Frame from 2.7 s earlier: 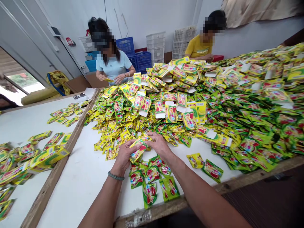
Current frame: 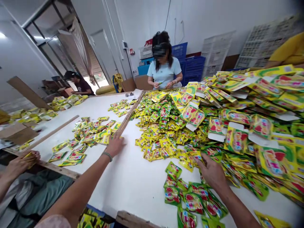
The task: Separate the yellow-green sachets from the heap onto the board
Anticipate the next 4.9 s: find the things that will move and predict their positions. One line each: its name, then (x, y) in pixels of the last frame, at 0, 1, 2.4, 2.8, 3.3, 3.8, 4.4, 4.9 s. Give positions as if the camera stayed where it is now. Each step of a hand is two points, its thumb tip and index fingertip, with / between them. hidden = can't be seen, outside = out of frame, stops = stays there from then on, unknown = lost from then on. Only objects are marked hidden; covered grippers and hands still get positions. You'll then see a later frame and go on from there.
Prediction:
yellow printed carton: (236, 139) (236, 139) (222, 130) (195, 137) (184, 168) (186, 170) (190, 170) (185, 168)
yellow printed carton: (216, 129) (216, 129) hidden (207, 128) (198, 149) stops
bunch of yellow sachets: (197, 158) (198, 156) (225, 151) (219, 153) (203, 157) (197, 157) (197, 158) (192, 156)
left hand: (126, 142)/(125, 138) (184, 160)/(177, 157) (231, 127)/(220, 128) (198, 148)/(186, 137) (184, 163)/(176, 160) (189, 164)/(184, 160) (194, 170)/(191, 155) (188, 166)/(187, 160)
right hand: (195, 156)/(197, 156) (199, 155)/(196, 151) (221, 149)/(218, 149) (215, 153)/(209, 148) (201, 161)/(195, 153) (195, 159)/(194, 155) (194, 153)/(199, 154) (191, 161)/(194, 156)

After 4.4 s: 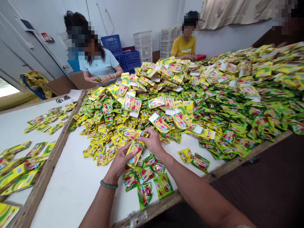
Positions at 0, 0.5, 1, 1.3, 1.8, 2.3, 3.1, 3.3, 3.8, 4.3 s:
yellow printed carton: (134, 153) (129, 154) (127, 155) (121, 159) (80, 167) (15, 179) stops
yellow printed carton: (131, 134) (131, 134) (131, 134) (131, 134) (131, 134) (131, 134) (131, 134) (131, 134) (134, 137) (134, 154)
bunch of yellow-green sachets: hidden hidden hidden hidden hidden (139, 141) (136, 143) (139, 137) (150, 129) (142, 139)
left hand: (138, 151)/(137, 140) (134, 150)/(135, 145) (133, 149)/(135, 144) (130, 148)/(132, 146) unknown
right hand: (137, 136)/(142, 135) (138, 144)/(139, 138) (134, 143)/(134, 146) (127, 152)/(128, 153) (138, 149)/(141, 144) (138, 142)/(137, 138) (135, 145)/(136, 138) (138, 139)/(136, 136) (148, 129)/(148, 125) (140, 141)/(139, 135)

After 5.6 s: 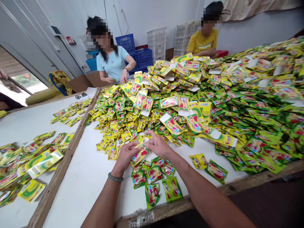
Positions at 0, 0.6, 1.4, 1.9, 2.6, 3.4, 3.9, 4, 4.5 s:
yellow printed carton: (140, 154) (48, 165) stops
yellow printed carton: (170, 124) (170, 124) (170, 124) (170, 124) (170, 124) (170, 124) (158, 125) (154, 127) (145, 146)
bunch of yellow sachets: hidden hidden hidden (148, 136) (158, 132) (156, 131) (171, 126) (167, 127) (156, 136)
right hand: (146, 146)/(143, 134) (147, 144)/(143, 138) (147, 137)/(144, 134) (151, 135)/(149, 130) (160, 130)/(158, 127) (154, 131)/(154, 127) (170, 122)/(169, 120) (165, 123)/(164, 121) (153, 137)/(153, 137)

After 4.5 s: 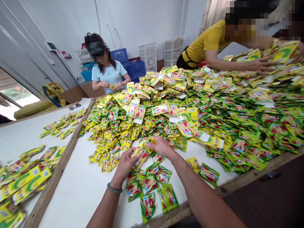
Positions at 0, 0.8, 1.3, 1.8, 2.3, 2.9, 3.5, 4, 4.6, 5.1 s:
yellow printed carton: (139, 155) (136, 158) (126, 167) (31, 179) hidden hidden hidden hidden hidden hidden
bunch of yellow-green sachets: hidden hidden hidden hidden hidden (142, 143) (134, 148) (144, 142) (137, 147) (143, 142)
left hand: (142, 153)/(142, 150) (137, 153)/(138, 149) (130, 160)/(131, 156) (87, 153)/(85, 150) (130, 143)/(125, 141) (127, 150)/(124, 152) (137, 150)/(133, 152) (133, 147)/(128, 146) (137, 150)/(137, 147) (138, 140)/(137, 143)
right hand: (146, 144)/(146, 145) (142, 146)/(140, 146) (131, 161)/(128, 156) (145, 143)/(141, 141) (147, 135)/(144, 134) (142, 145)/(139, 140) (135, 148)/(134, 144) (141, 143)/(143, 140) (138, 146)/(139, 142) (141, 143)/(140, 142)

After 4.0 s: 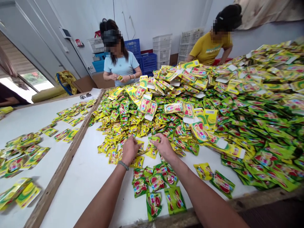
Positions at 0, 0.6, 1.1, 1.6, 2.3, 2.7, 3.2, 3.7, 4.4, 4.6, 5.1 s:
yellow printed carton: (139, 93) (139, 93) (139, 93) (138, 93) (142, 152) (144, 153) (139, 157) (136, 161) (45, 157) stops
bunch of yellow-green sachets: (153, 139) (147, 144) (154, 140) (159, 135) (156, 144) (151, 141) hidden hidden hidden hidden hidden
bunch of yellow sachets: hidden hidden hidden hidden hidden hidden hidden hidden hidden (153, 142) (147, 152)
left hand: (142, 143)/(137, 142) (148, 148)/(147, 144) (149, 137)/(148, 139) (149, 105)/(138, 102) (141, 150)/(138, 148) (147, 151)/(144, 145) (142, 153)/(141, 148) (139, 152)/(139, 149) (136, 149)/(129, 151) (137, 148)/(134, 147) (144, 146)/(143, 149)
right hand: (151, 140)/(153, 137) (148, 143)/(149, 139) (152, 140)/(150, 139) (159, 134)/(158, 132) (154, 145)/(153, 143) (153, 140)/(151, 138) (147, 147)/(149, 146) (139, 152)/(137, 154) (157, 148)/(151, 148) (152, 142)/(150, 141) (150, 150)/(148, 150)

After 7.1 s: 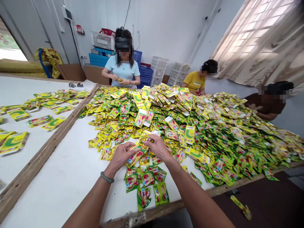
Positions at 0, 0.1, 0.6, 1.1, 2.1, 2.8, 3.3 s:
yellow printed carton: (136, 154) (136, 154) (134, 157) (136, 162) hidden hidden hidden
yellow printed carton: hidden hidden hidden hidden hidden (117, 161) (125, 163)
yellow sachet: hidden hidden hidden hidden hidden (142, 157) (144, 151)
right hand: (145, 141)/(146, 142) (144, 140)/(145, 142) (141, 142)/(144, 142) (138, 153)/(139, 157) (178, 154)/(177, 154) (148, 161)/(140, 157) (144, 149)/(143, 146)

